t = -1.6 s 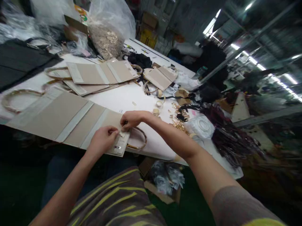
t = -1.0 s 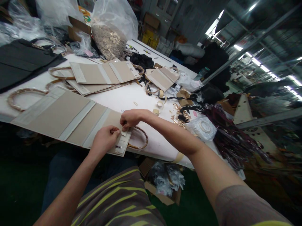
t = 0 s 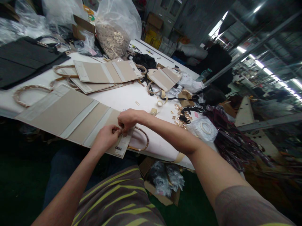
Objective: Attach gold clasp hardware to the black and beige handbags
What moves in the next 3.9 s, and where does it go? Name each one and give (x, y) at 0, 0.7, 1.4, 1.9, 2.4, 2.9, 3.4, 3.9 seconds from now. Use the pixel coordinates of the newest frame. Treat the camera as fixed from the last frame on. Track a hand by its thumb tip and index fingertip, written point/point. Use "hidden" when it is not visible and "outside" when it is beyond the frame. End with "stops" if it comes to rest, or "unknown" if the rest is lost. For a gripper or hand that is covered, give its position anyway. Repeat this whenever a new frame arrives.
left hand: (121, 131)/(120, 133) (125, 135)/(121, 133) (125, 135)/(122, 135) (125, 131)/(120, 137) (129, 134)/(124, 140) (129, 132)/(124, 138) (127, 132)/(125, 133) (130, 131)/(126, 132)
right hand: (126, 135)/(124, 130) (126, 133)/(125, 130) (128, 127)/(128, 125) (128, 128)/(128, 124) (131, 127)/(128, 127) (130, 127)/(130, 124) stops

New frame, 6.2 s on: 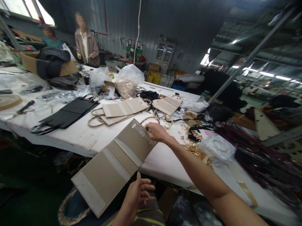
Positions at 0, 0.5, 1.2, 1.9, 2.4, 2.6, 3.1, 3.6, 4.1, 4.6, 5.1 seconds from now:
beige handbag panel with bamboo handles: (115, 164) (131, 151) (139, 164) (142, 160) (137, 162) (136, 163) (135, 163) (136, 162) (136, 163) (135, 163) (132, 167)
small metal hand tool: hidden hidden hidden hidden (142, 148) (141, 151) (140, 152) (139, 153) hidden hidden hidden
left hand: (144, 172)/(150, 183) (124, 186)/(121, 177) (125, 165)/(124, 167) (130, 159)/(120, 154) (139, 153)/(138, 148) (138, 154)/(138, 153) (135, 156)/(137, 158) (134, 159)/(134, 161) (131, 156)/(132, 158) (123, 155)/(117, 152) (128, 148)/(130, 145)
right hand: (149, 132)/(146, 131) (151, 125)/(148, 124) (147, 147)/(143, 146) (148, 145)/(147, 134) (144, 149)/(143, 149) (142, 154)/(143, 154) (138, 150)/(135, 154) (142, 150)/(145, 154) (136, 155)/(138, 157) (129, 148)/(133, 147) (133, 144)/(133, 144)

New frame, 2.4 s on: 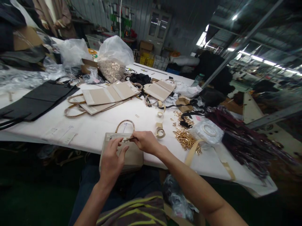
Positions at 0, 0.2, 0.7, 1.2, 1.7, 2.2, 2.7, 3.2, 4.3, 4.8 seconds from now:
small metal hand tool: (131, 138) (129, 142) (128, 143) (127, 145) hidden hidden hidden hidden hidden hidden
left hand: (126, 145)/(125, 139) (124, 147)/(125, 145) (121, 149)/(124, 150) (120, 151)/(121, 153) (118, 149)/(119, 150) (109, 147)/(102, 145) (115, 139)/(118, 136) (117, 138)/(119, 133) (113, 143)/(119, 133) (113, 143)/(119, 136)
right hand: (133, 140)/(132, 140) (131, 145)/(132, 145) (125, 142)/(122, 145) (130, 140)/(133, 145) (123, 147)/(126, 148) (115, 140)/(120, 138) (120, 135)/(120, 134) (119, 135)/(122, 133) (118, 137)/(119, 135) (118, 138)/(118, 135)

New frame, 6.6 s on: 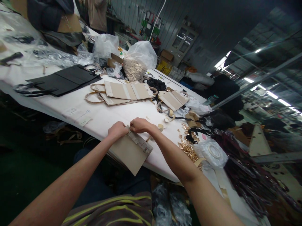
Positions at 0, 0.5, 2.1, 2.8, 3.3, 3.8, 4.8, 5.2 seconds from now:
beige handbag panel with bamboo handles: (129, 151) (129, 151) (129, 149) (127, 151) (116, 144) (118, 147) (113, 144) (112, 143)
small metal hand tool: hidden hidden hidden hidden (161, 135) (205, 130) hidden hidden
left hand: (127, 132)/(126, 131) (129, 132)/(125, 132) (130, 130)/(126, 129) (128, 136)/(125, 137) (125, 123)/(123, 123) (144, 127)/(143, 127) (140, 128)/(141, 123) (145, 142)/(148, 140)
right hand: (132, 129)/(131, 129) (132, 129)/(131, 129) (145, 128)/(144, 130) (139, 137)/(143, 141) (160, 135)/(162, 140) (201, 131)/(197, 128) (155, 146)/(157, 150) (154, 153)/(157, 156)

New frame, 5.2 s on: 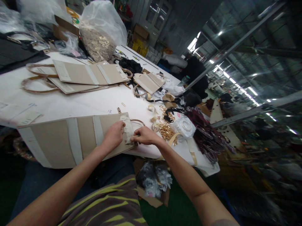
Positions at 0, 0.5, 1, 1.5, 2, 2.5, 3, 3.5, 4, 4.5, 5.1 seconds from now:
left hand: (122, 130)/(125, 128) (123, 140)/(126, 127) (122, 141)/(126, 126) (123, 140)/(126, 126) (127, 142)/(126, 126) stops

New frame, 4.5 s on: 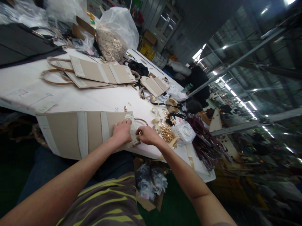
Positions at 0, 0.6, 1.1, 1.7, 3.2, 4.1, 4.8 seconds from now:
beige handbag panel with bamboo handles: (89, 134) (88, 134) (88, 134) (87, 134) (89, 132) (88, 131) (93, 129)
small metal hand tool: hidden (136, 140) (136, 139) hidden hidden (152, 121) (152, 116)
right hand: (139, 137)/(137, 135) (138, 140)/(138, 140) (137, 141)/(136, 136) (138, 139)/(138, 137) (139, 139)/(139, 140) (152, 121)/(155, 116) (133, 138)/(132, 141)

